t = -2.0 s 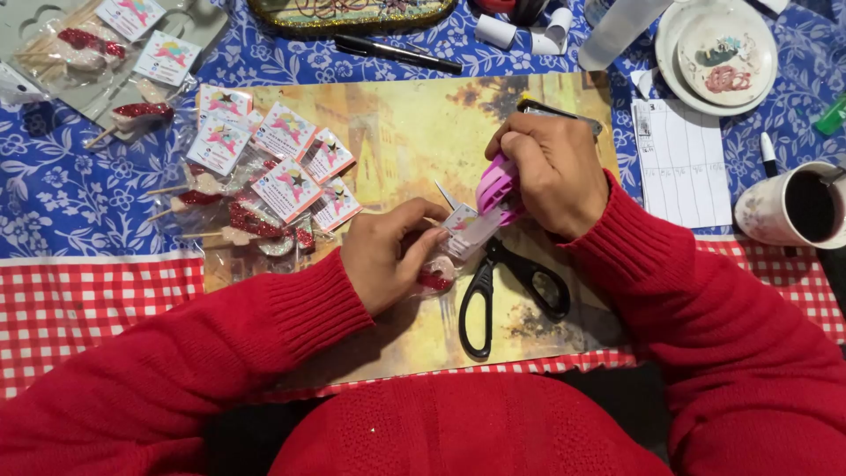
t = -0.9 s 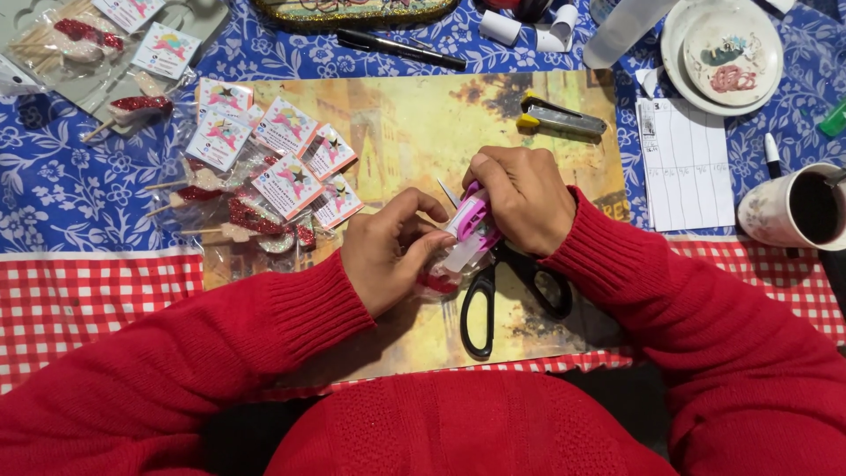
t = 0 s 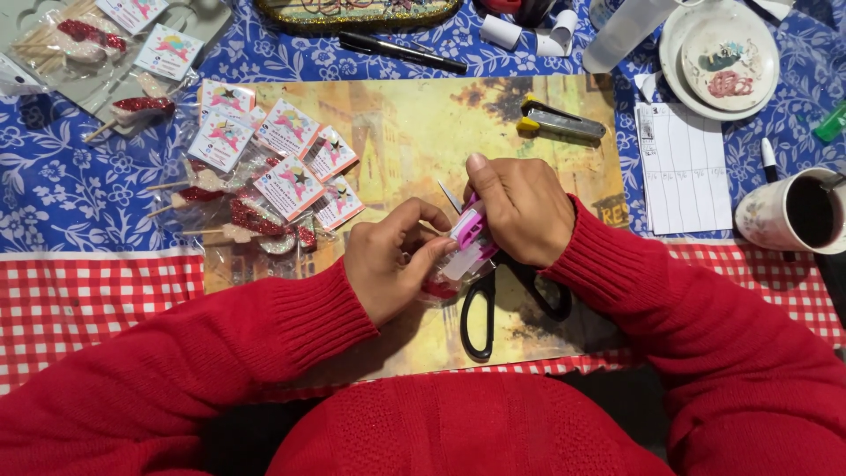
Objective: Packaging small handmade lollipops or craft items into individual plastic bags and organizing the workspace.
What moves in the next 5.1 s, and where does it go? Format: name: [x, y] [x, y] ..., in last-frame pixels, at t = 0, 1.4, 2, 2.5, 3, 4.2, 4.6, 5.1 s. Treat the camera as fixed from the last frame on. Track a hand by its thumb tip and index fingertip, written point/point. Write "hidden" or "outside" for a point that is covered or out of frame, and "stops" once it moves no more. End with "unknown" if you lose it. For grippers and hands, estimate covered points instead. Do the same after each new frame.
pink craft paper punch: [475, 233] [477, 216] [468, 191] [445, 144] [446, 151] [444, 217] stops
black-handled scissors: [501, 270] [501, 270] [501, 270] [501, 270] [501, 270] [636, 167] [597, 164] [559, 223]
bagged red glitter pick with label: [444, 270] [449, 247] [434, 252] [423, 184] [416, 188] [405, 268] stops
left hand: [450, 241]/[443, 227] [485, 271]/[456, 179] [454, 236]/[422, 237] [399, 198]/[399, 191] [420, 199]/[409, 185] [410, 239]/[409, 252] stops
right hand: [476, 156]/[478, 204] [490, 143]/[483, 177] [488, 141]/[478, 132] [479, 153]/[467, 120] [487, 147]/[474, 118] [547, 220]/[573, 183] [510, 220]/[528, 184] [607, 239]/[539, 208]

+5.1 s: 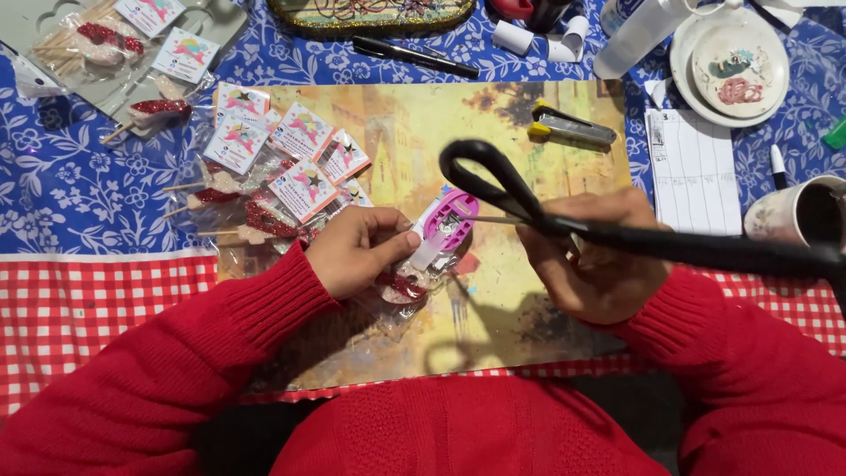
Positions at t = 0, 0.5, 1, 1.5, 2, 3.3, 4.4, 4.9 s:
pink craft paper punch: [449, 221] [448, 224] [449, 218] [463, 221] [461, 214] [478, 271] [466, 238] [466, 237]
black-handled scissors: [568, 226] [530, 230] [555, 230] [536, 251] [550, 133] [501, 157] [496, 156] [625, 292]
bagged red glitter pick with label: [411, 270] [416, 268] [412, 269] [417, 279] [418, 272] [416, 297] [412, 285] [414, 285]
left hand: [415, 241]/[414, 252] [416, 242]/[415, 253] [417, 240]/[414, 255] [426, 244]/[422, 256] [422, 238]/[420, 247] [431, 274]/[435, 279] [424, 254]/[426, 262] [424, 255]/[424, 263]
right hand: [616, 243]/[548, 210] [500, 248]/[510, 212] [511, 241]/[544, 211] [503, 258]/[521, 233] [536, 171]/[547, 132] [498, 279]/[475, 242] [514, 199]/[521, 167] [545, 271]/[570, 260]

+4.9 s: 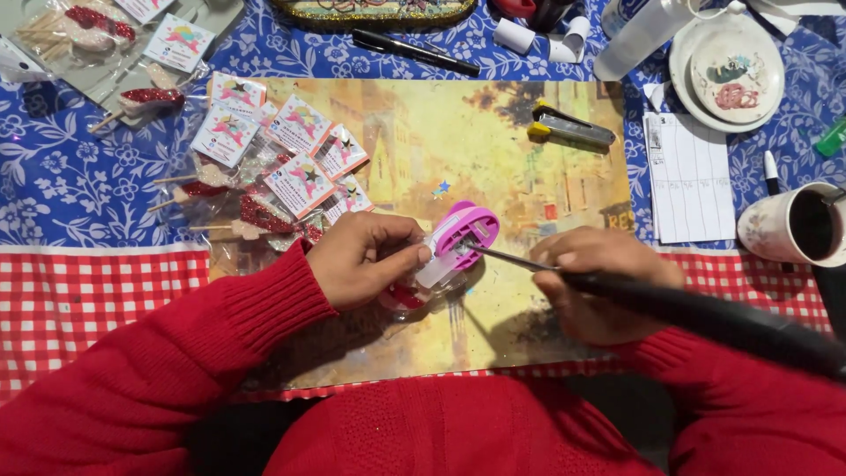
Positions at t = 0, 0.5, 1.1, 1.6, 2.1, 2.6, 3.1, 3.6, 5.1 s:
pink craft paper punch: [465, 235] [468, 237] [474, 233] [474, 233] [472, 236] [511, 235] [527, 213] [529, 204] [500, 222]
black-handled scissors: [628, 291] [675, 361] [657, 159] [525, 163] [527, 142] stops
bagged red glitter pick with label: [414, 283] [418, 286] [420, 267] [308, 198] [282, 201] [319, 258] stops
bagged red glitter pick with label: [163, 77] [163, 77] [163, 77] [163, 77] [163, 77] [163, 77] [166, 59] [147, 12] [448, 269]
left hand: [423, 254]/[423, 262] [426, 259]/[424, 267] [416, 247]/[416, 257] [295, 184]/[301, 186] [264, 164]/[234, 134] [167, 24]/outside [195, 62]/[127, 21] [139, 21]/[131, 10] [442, 249]/[447, 237]
right hand: [546, 270]/[572, 259] [531, 291]/[542, 270] [588, 172]/[593, 170] [519, 214]/[546, 203] [511, 255]/[461, 224] [514, 243]/[500, 220] [563, 192]/[510, 193] [563, 165]/[509, 186] [513, 175]/[495, 190]

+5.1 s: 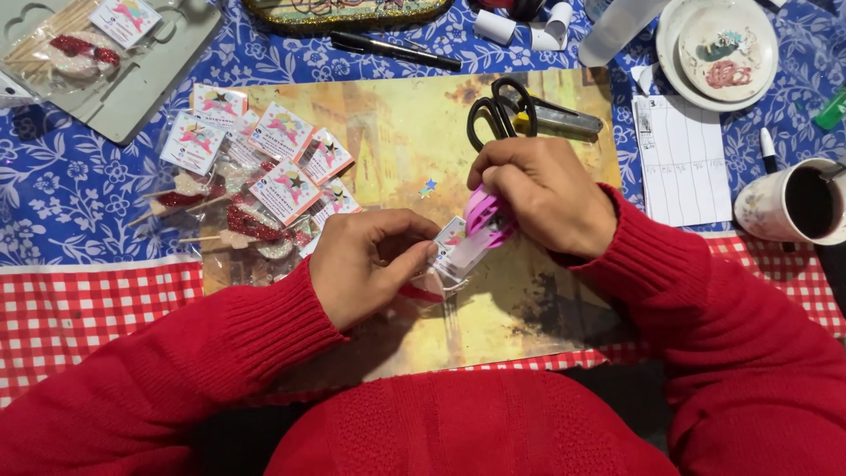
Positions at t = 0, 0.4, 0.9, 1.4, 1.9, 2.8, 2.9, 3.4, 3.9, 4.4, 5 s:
pink craft paper punch: [489, 217] [462, 241] [459, 241] [458, 240] [459, 238] [460, 242] [460, 242] [455, 239] [447, 255] [439, 246] [456, 224]
left hand: [430, 247]/[435, 235] [430, 248]/[433, 238] [429, 247]/[430, 237] [429, 246]/[432, 241] [427, 244]/[430, 237] [428, 247]/[431, 241] [428, 247]/[431, 241] [429, 249]/[432, 241] [476, 269]/[459, 223] [461, 259]/[447, 207] [424, 242]/[423, 240]
right hand: [499, 169]/[482, 184] [463, 170]/[456, 204] [458, 176]/[455, 212] [456, 165]/[459, 210] [463, 161]/[459, 210] [459, 166]/[461, 211] [459, 166]/[459, 211] [455, 166]/[460, 201] [445, 195]/[461, 213] [439, 182]/[458, 203] [454, 164]/[470, 192]

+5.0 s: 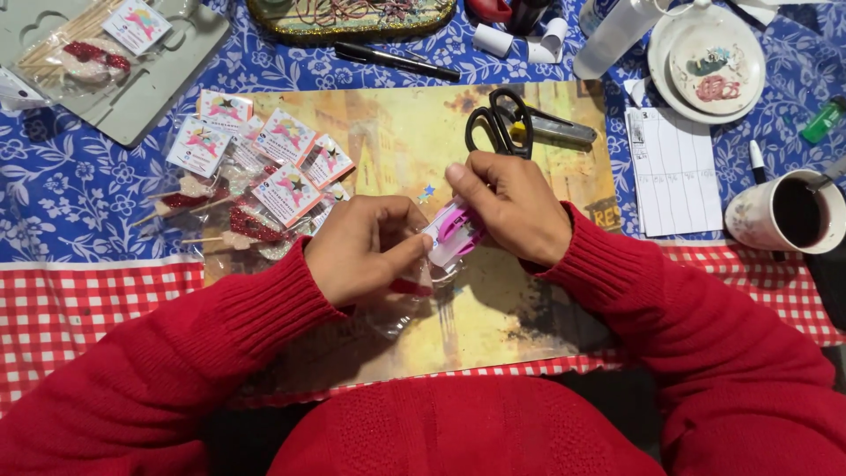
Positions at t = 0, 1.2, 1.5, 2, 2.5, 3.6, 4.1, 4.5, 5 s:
pink craft paper punch: [456, 229] [449, 199] [458, 188] [458, 205] [463, 175] [462, 226] [471, 221] stops
black-handled scissors: [504, 140] [504, 140] [504, 140] [504, 140] [504, 140] [510, 131] [530, 128] [669, 234] [665, 307]
bagged red glitter pick with label: [420, 271] [408, 233] [417, 210] [423, 201] [430, 192] [425, 266] [428, 266] [423, 265] [421, 266]
left hand: [425, 245]/[424, 244] [427, 236]/[413, 215] [420, 227]/[417, 188] [415, 229]/[418, 198] [408, 232]/[414, 200] [436, 251]/[426, 234] [437, 248]/[431, 231] [431, 245]/[424, 232] [428, 230]/[424, 226]
right hand: [455, 170]/[470, 198] [462, 167]/[457, 174] [471, 153]/[458, 163] [467, 163]/[453, 179] [479, 148]/[459, 145] [497, 138]/[504, 151] [520, 160]/[553, 130] [596, 193]/[674, 127] [634, 281]/[649, 258]

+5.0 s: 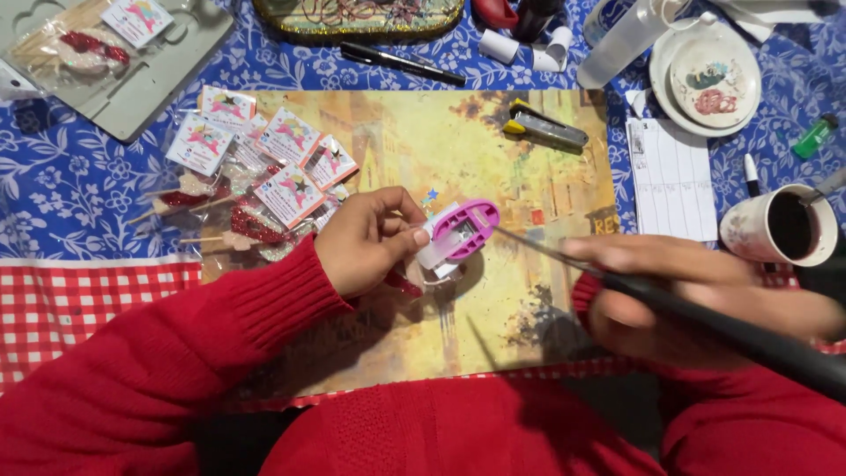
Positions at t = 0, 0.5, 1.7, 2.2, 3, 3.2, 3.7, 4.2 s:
pink craft paper punch: [465, 229] [454, 224] [484, 238] [485, 247] [497, 201] [497, 199] [509, 205] [521, 216]
black-handled scissors: [654, 299] [611, 293] [510, 143] [517, 134] stops
bagged red glitter pick with label: [419, 268] [422, 266] [265, 193] [272, 194] stops
bagged red glitter pick with label: [112, 37] [112, 37] [112, 37] [124, 26] [152, 67] [159, 63] [128, 32] [419, 263]
left hand: [425, 234]/[421, 231] [426, 234]/[420, 232] [259, 166]/[241, 150] [162, 51]/[101, 12] [145, 64]/[98, 23] [153, 68]/[110, 18] [144, 48]/[119, 17] [406, 235]/[412, 224]
right hand: [625, 281]/[639, 258] [522, 269]/[519, 235] [518, 180]/[547, 147] [523, 270]/[452, 244] [517, 196]/[473, 187] [514, 186]/[471, 184] [515, 179]/[488, 202] [528, 179]/[494, 185]

